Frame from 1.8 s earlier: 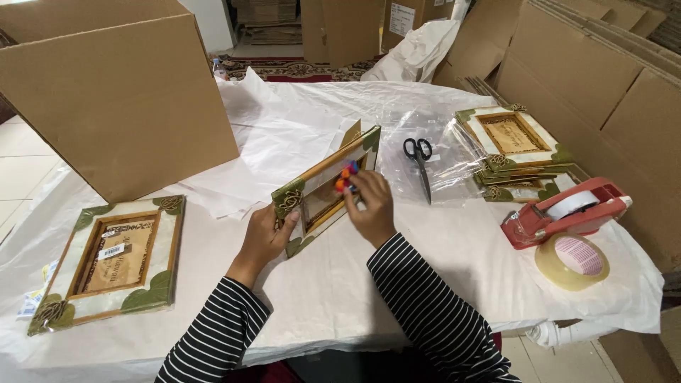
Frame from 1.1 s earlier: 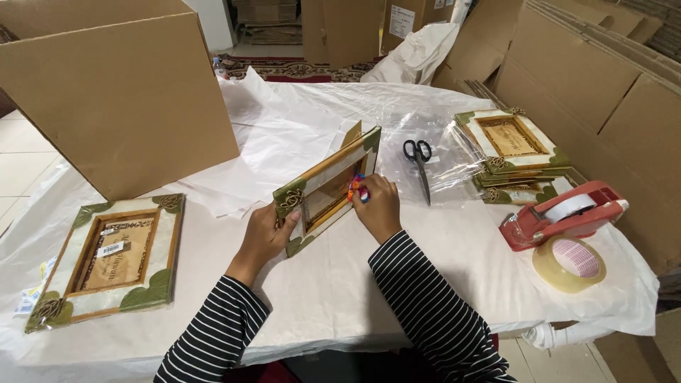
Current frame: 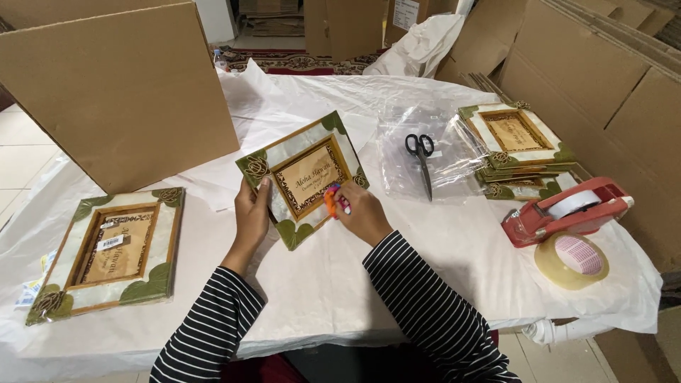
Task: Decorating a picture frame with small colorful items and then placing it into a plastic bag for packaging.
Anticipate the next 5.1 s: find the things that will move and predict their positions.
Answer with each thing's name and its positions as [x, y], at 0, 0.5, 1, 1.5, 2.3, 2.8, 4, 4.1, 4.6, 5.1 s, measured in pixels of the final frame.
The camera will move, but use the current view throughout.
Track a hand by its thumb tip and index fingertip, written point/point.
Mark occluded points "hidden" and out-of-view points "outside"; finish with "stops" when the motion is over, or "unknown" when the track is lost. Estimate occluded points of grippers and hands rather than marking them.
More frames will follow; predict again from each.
small multicolored cloth: [335, 199] [328, 207] [320, 217] [364, 181] [360, 185] [363, 183] [365, 181] [366, 180] [363, 187] [366, 179]
left hand: [265, 183]/[260, 166] [267, 181]/[263, 164] [274, 183]/[264, 165] [283, 188]/[272, 171] stops
right hand: [337, 205]/[336, 202] [328, 211]/[322, 199] [324, 219]/[314, 211] [370, 185]/[370, 172] [364, 190]/[362, 180] [367, 186]/[365, 176] [354, 190]/[364, 178] [360, 186]/[365, 176] [365, 192]/[362, 184] [369, 183]/[367, 178]

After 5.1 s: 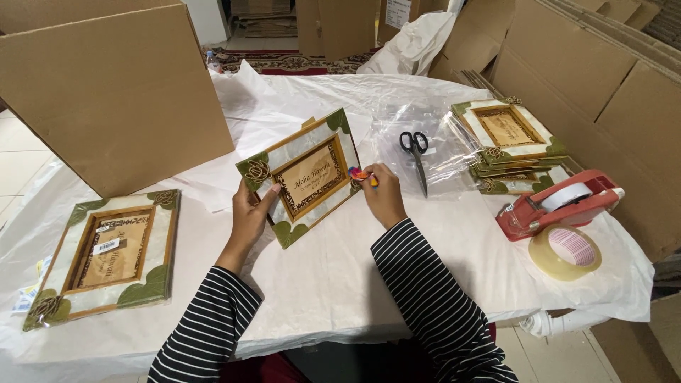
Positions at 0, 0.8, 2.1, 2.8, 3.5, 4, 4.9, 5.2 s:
right hand: [364, 181]/[362, 176] [359, 186]/[358, 177] [366, 179]/[365, 175] [358, 186]/[357, 177] [360, 184]/[359, 176] [363, 185]/[363, 178] [378, 180]/[375, 173] [367, 185]/[363, 177]

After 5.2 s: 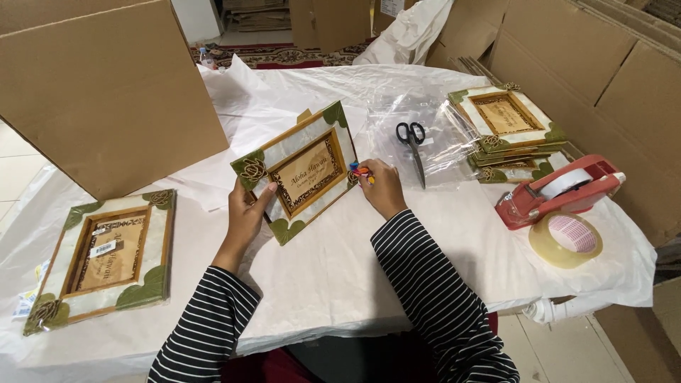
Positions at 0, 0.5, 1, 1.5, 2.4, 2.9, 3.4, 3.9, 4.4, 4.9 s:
green and white picture frame: [298, 172] [306, 175] [330, 171] [331, 170] [319, 176] [314, 175] stops
small multicolored cloth: [361, 171] [358, 165] [305, 200] [311, 192] [314, 171] [336, 151] [307, 178] [289, 194] stops
left hand: [276, 186]/[265, 169] [283, 189]/[273, 176] [301, 209]/[295, 186] [302, 210]/[295, 190] [298, 200]/[290, 187] [295, 197]/[286, 180] [308, 210]/[284, 185] [293, 207]/[279, 188] [289, 204]/[278, 189] [287, 201]/[279, 188]
right hand: [363, 178]/[359, 169] [364, 162]/[360, 158] [303, 217]/[290, 213] [302, 222]/[293, 211] [299, 214]/[292, 188] [312, 190]/[315, 156] [299, 220]/[288, 195] [290, 227]/[277, 212] stops

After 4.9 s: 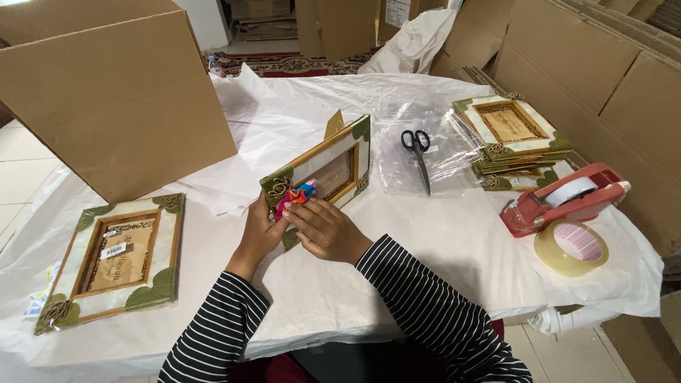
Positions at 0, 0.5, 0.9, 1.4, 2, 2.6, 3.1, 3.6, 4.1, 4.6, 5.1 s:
small multicolored cloth: [295, 199] [295, 202] [299, 216] [309, 223] [304, 229] [311, 213] [312, 210] [310, 211] [326, 191] [316, 195] [326, 181]
right hand: [297, 232]/[283, 216] [299, 234]/[285, 219] [298, 233]/[290, 230] [308, 232]/[307, 233] [313, 232]/[308, 233] [312, 221]/[310, 218] [319, 217]/[317, 215] [312, 219]/[310, 219] [332, 199]/[327, 196] [321, 203]/[315, 199] [335, 190]/[326, 186]

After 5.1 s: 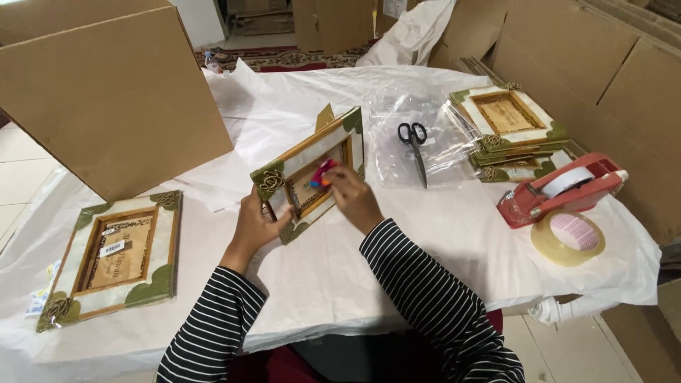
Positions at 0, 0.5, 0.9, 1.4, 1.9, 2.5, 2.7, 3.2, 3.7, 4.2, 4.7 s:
small multicolored cloth: [322, 174] [314, 182] [332, 163] [341, 176] [307, 190] [312, 199] [330, 181] [358, 156] [358, 177] [362, 163] [365, 159]
left hand: [292, 208]/[276, 183] [299, 210]/[284, 188] [295, 212]/[283, 188] [297, 211]/[282, 189] [298, 212]/[289, 192] [297, 208]/[283, 188] [293, 207]/[281, 184] [276, 200]/[268, 172] [278, 199]/[269, 169] [281, 206]/[278, 179] [288, 210]/[276, 206]
right hand: [332, 183]/[323, 179] [317, 190]/[309, 182] [338, 171]/[335, 171] [345, 182]/[345, 177] [311, 197]/[305, 191] [320, 205]/[315, 203] [341, 188]/[335, 187] [359, 166]/[357, 159] [358, 178]/[352, 174] [368, 161]/[363, 152] [372, 157]/[374, 139]

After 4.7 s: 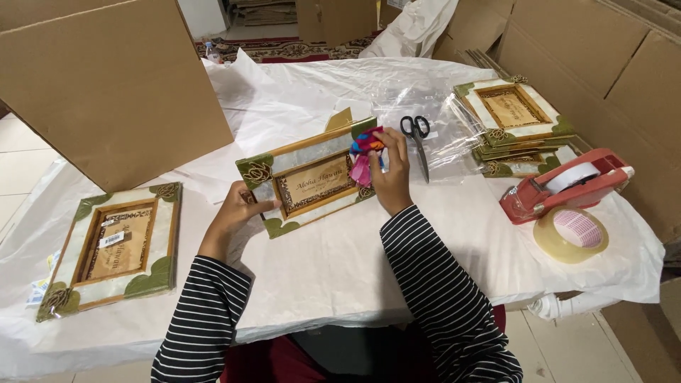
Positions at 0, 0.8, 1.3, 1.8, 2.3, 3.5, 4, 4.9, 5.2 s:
small multicolored cloth: [366, 153] [379, 151] [380, 156] [363, 163] [365, 163] [360, 169] [365, 163] [334, 179] [343, 177]
right hand: [374, 152]/[376, 133] [386, 147]/[394, 144] [386, 151]/[390, 153] [366, 159]/[359, 148] [366, 158]/[360, 148] [364, 161]/[356, 152] [368, 158]/[358, 150] [340, 178]/[329, 166] [349, 173]/[336, 164]

